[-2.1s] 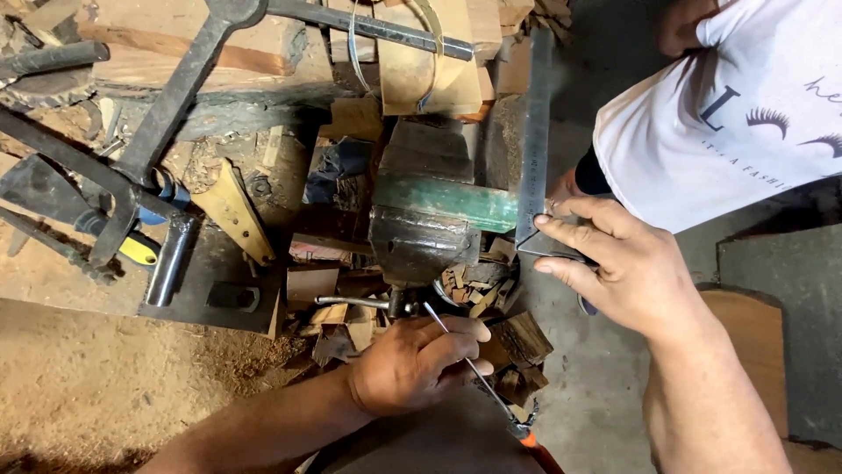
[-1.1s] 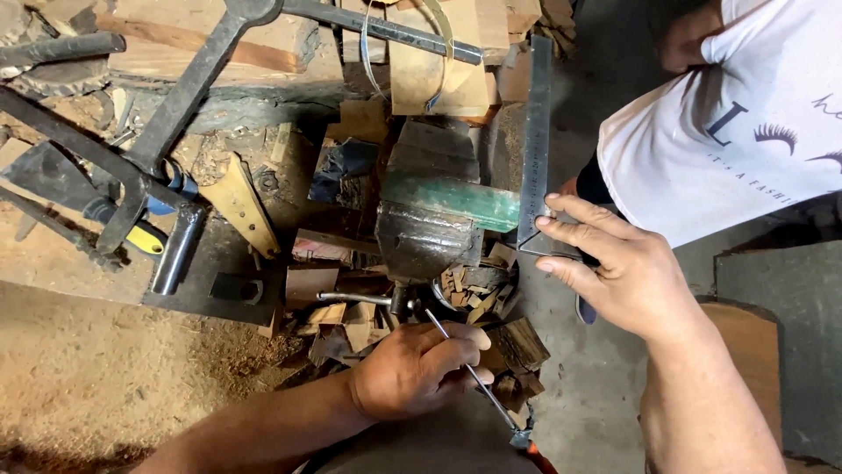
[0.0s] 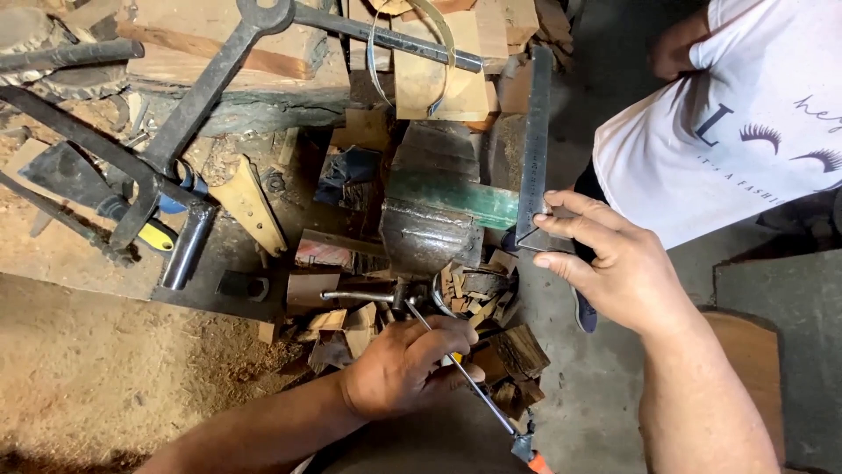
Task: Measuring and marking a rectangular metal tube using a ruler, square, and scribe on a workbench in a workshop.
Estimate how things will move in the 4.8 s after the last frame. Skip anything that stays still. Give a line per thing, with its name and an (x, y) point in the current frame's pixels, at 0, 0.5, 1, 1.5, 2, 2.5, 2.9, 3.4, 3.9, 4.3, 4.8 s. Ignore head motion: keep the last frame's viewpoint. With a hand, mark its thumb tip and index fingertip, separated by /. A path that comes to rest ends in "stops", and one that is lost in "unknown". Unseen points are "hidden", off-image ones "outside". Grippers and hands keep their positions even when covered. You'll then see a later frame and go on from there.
orange-handled scribe: (493, 407) (487, 398) (439, 405) (294, 379) (260, 397) (234, 412) (217, 421) (211, 419) (209, 368) (253, 332) (262, 308)
left hand: (477, 376)/(464, 341) (455, 344)/(454, 313) (415, 326)/(420, 296) (394, 301)/(407, 282) outside outside (214, 326)/(233, 304) (277, 367)/(283, 315) (269, 316)/(307, 294) (298, 298)/(342, 281) (285, 298)/(305, 267)

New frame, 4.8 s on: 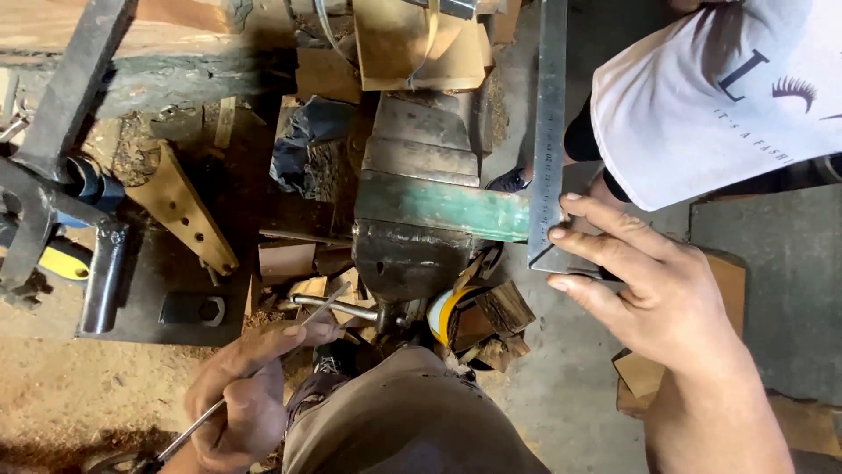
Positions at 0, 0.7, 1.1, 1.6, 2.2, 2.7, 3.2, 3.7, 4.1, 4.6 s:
steel try square: (549, 147) (557, 158) (558, 167) (559, 169) (554, 174) (551, 175) (551, 177) (550, 176) (552, 176) (557, 183)
orange-handled scribe: (197, 424) outside outside outside outside outside outside outside outside outside
left hand: (232, 393)/(253, 349) (262, 439)/(329, 371) (264, 473)/(332, 397) outside/(347, 417) outside/(350, 432) outside/(348, 447) outside/(347, 437) outside/(340, 442) outside/(345, 434) outside/(374, 436)
right hand: (553, 284)/(559, 237) (561, 288)/(562, 245) (561, 292)/(560, 249) (561, 295)/(555, 250) stops

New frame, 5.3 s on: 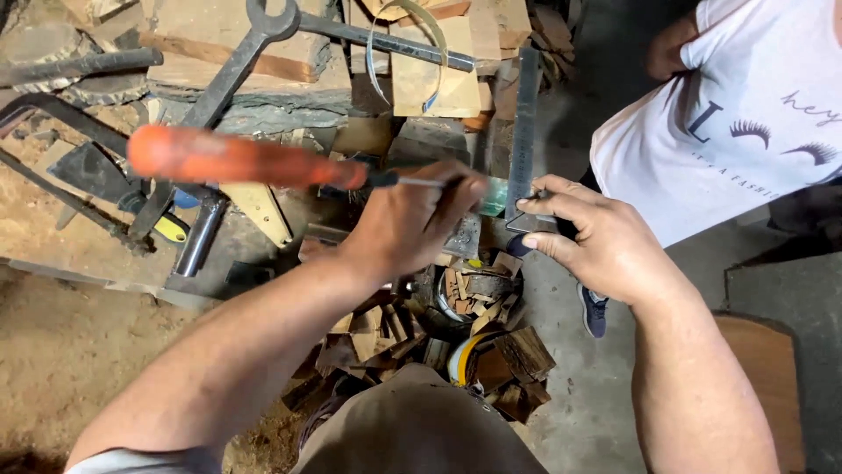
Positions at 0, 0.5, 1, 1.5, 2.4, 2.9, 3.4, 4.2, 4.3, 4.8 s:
steel try square: (521, 155) (522, 152) (520, 144) (524, 150) (524, 146) (517, 215) (525, 161) (518, 210) (519, 212) (522, 160)
orange-handled scribe: (368, 178) (435, 132) (483, 149) (486, 149) (498, 137) (517, 148) (426, 98) (506, 154) (504, 155) (480, 185)
left hand: (476, 187)/(477, 195) (500, 151)/(498, 179) (531, 170)/(490, 210) (529, 174)/(490, 213) (535, 177)/(501, 209) (521, 184)/(491, 213) (518, 148)/(492, 186) (530, 185)/(514, 189) (523, 188)/(510, 191) (526, 250)/(506, 277)

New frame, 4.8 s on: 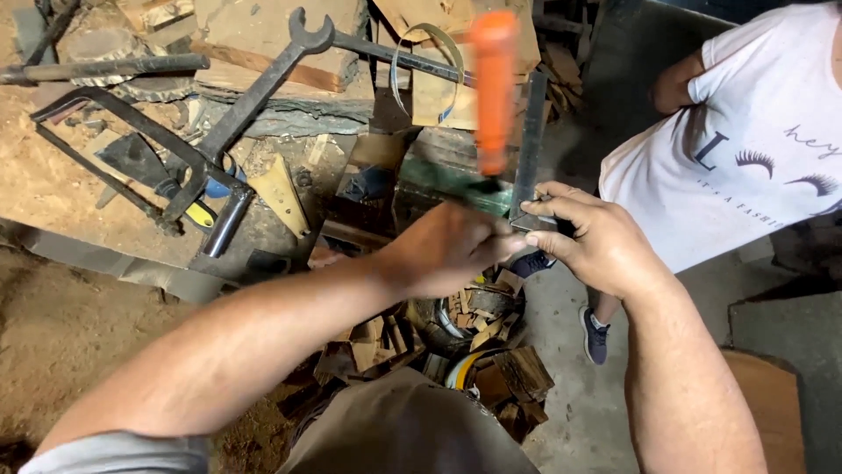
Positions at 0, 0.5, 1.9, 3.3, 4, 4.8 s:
steel try square: (529, 163) (551, 179) (511, 252) (488, 234) (487, 242) (500, 238)
orange-handled scribe: (491, 178) (328, 324) (350, 367) (346, 361) (345, 364) (372, 377)
left hand: (528, 236)/(510, 263) (392, 364)/(375, 384) (355, 377)/(339, 394) (349, 370)/(335, 387) (346, 377)/(327, 391) (372, 385)/(357, 379)
right hand: (529, 241)/(530, 210) (541, 261)/(559, 219) (544, 256)/(552, 222) (521, 217)/(530, 194) stops

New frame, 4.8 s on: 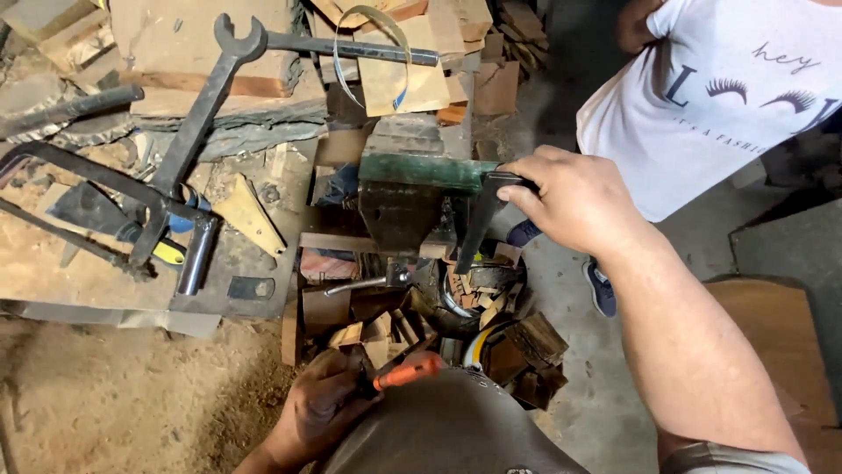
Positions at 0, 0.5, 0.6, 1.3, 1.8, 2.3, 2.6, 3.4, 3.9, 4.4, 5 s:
steel try square: (480, 219) (474, 220) (471, 222) (465, 224) (471, 221) (467, 223) (463, 221) stops
orange-handled scribe: (375, 384) (384, 410) (366, 418) (394, 345) (413, 320) (420, 310) stops
left hand: (377, 393)/(360, 389) (378, 410)/(398, 391) (342, 407)/(386, 402) (390, 373)/(404, 329) (421, 331)/(424, 291) (427, 322)/(426, 280) stops

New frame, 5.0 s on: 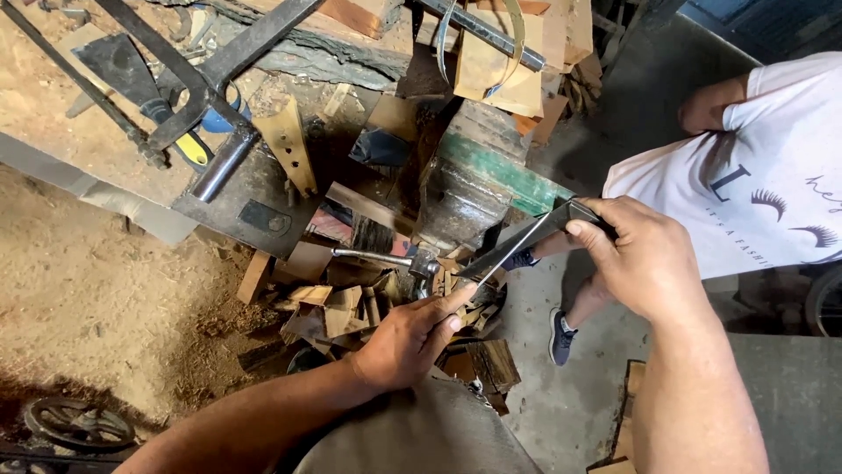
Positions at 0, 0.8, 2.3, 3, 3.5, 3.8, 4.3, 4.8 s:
steel try square: (520, 238) (524, 238) (532, 234) (530, 235) (537, 243) (535, 363) (491, 393) (482, 352)
orange-handled scribe: (454, 305) (462, 300) (470, 295) (471, 293) (432, 327) (376, 334) (388, 352) (445, 372)
left hand: (451, 322)/(468, 282) (453, 314)/(474, 279) (456, 317)/(478, 281) (457, 317)/(477, 280) (407, 348)/(433, 316) (360, 359)/(382, 328) (372, 371)/(387, 370) (446, 422)/(457, 378)
right hand: (572, 225)/(576, 205) (576, 224)/(576, 205) (576, 225)/(582, 205) (575, 225)/(579, 208) (577, 237)/(585, 209) (574, 355)/(574, 342) (513, 408)/(506, 403) (512, 386)/(519, 352)

